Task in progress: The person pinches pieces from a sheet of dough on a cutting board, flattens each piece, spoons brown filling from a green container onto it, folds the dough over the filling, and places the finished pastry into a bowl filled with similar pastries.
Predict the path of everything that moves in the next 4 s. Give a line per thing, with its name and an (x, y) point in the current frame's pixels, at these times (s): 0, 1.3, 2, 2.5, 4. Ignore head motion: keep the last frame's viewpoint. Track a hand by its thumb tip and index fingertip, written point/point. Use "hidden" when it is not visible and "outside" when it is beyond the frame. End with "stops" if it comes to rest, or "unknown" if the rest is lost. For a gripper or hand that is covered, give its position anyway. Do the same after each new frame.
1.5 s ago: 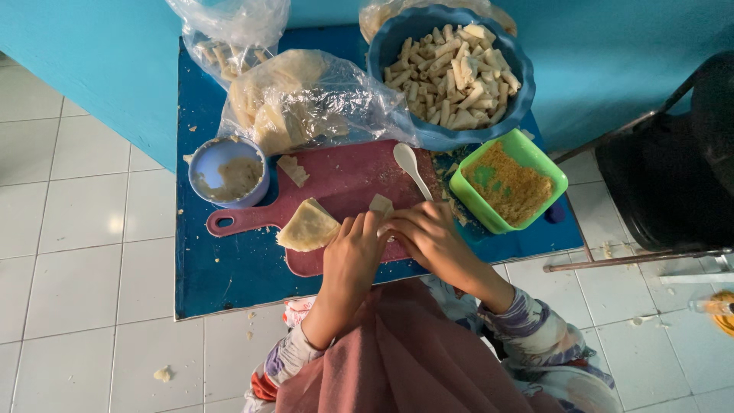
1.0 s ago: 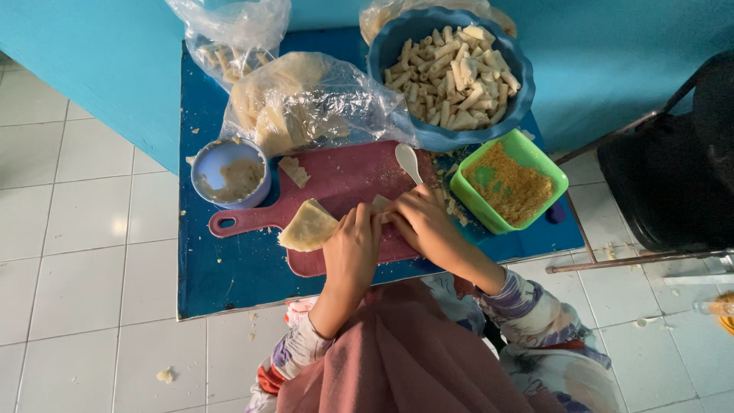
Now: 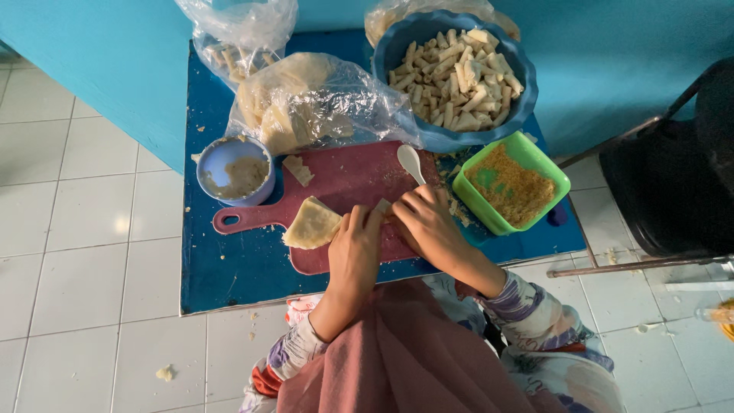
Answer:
white plastic spoon: (413, 168) hidden (411, 165) (404, 173) (400, 180)
thin dough wrapper: hidden hidden (280, 186) (385, 209) (387, 212)
left hand: (374, 232)/(380, 210) (330, 226)/(324, 224) (281, 194)/(274, 190) (394, 231)/(394, 217) (366, 224)/(353, 217)
right hand: (398, 222)/(392, 210) (400, 174)/(395, 151) (403, 199)/(400, 181) (420, 188)/(419, 176) (490, 189)/(476, 166)

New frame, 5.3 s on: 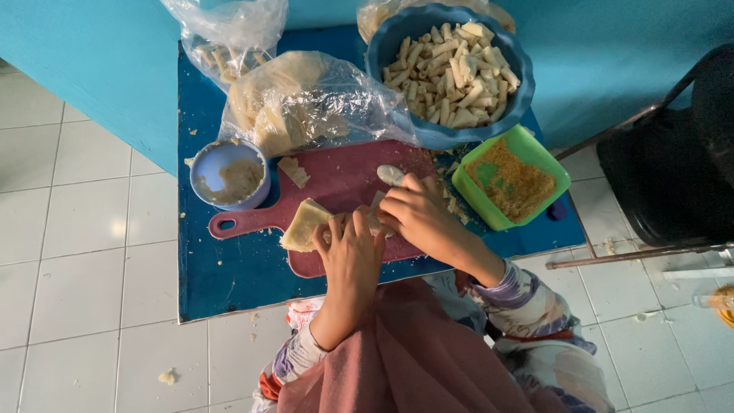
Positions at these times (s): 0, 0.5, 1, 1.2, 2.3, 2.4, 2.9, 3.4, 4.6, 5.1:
stack of triangular dough sheets: (305, 226) (305, 226) (305, 226) (305, 226) (305, 226) (305, 226) (305, 226) (305, 226) (320, 220) (320, 222)
left hand: (382, 235)/(365, 208) (376, 228)/(363, 208) (383, 223)/(376, 213) (385, 224)/(376, 211) (378, 207)/(373, 198) (378, 208)/(370, 195) (377, 219)/(379, 194) (378, 215)/(375, 208) (330, 235)/(322, 219) (318, 234)/(317, 227)
right hand: (379, 223)/(383, 215) (396, 213)/(404, 204) (405, 214)/(411, 204) (393, 223)/(396, 205) (393, 212)/(384, 186) (390, 212)/(387, 191) (389, 216)/(384, 198) (389, 213)/(388, 204) (404, 158)/(401, 112) (358, 239)/(343, 228)

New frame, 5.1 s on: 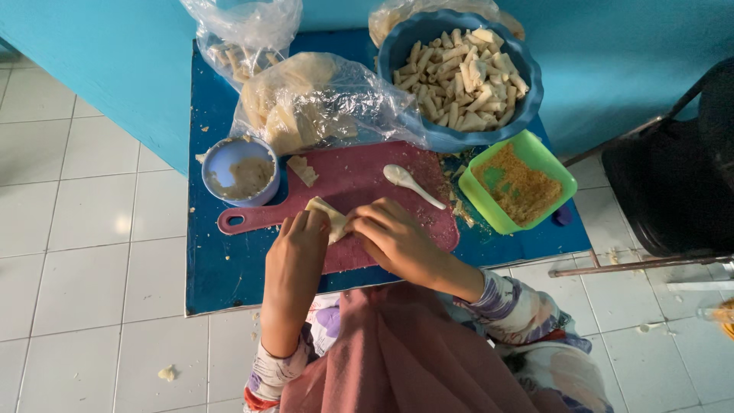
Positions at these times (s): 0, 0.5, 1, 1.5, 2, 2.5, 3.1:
white plastic spoon: (408, 182) (408, 182) (406, 181) (396, 201) (409, 186) (411, 174) (420, 183)
green container of brown filling: (517, 182) (517, 182) (517, 182) (517, 182) (517, 182) (517, 182) (542, 173)
thin dough wrapper: hidden (310, 194) (396, 206) (396, 216) stops
left hand: (324, 233)/(323, 226) (297, 187)/(288, 186) (393, 217)/(392, 209) (397, 245)/(405, 221) (396, 245)/(403, 224) (398, 244)/(403, 226) (390, 248)/(400, 224)
right hand: (363, 239)/(349, 227) (356, 243)/(333, 227) (417, 194)/(414, 172) (423, 221)/(402, 201) (424, 207)/(402, 190) (425, 189)/(415, 176) (501, 178)/(502, 159)

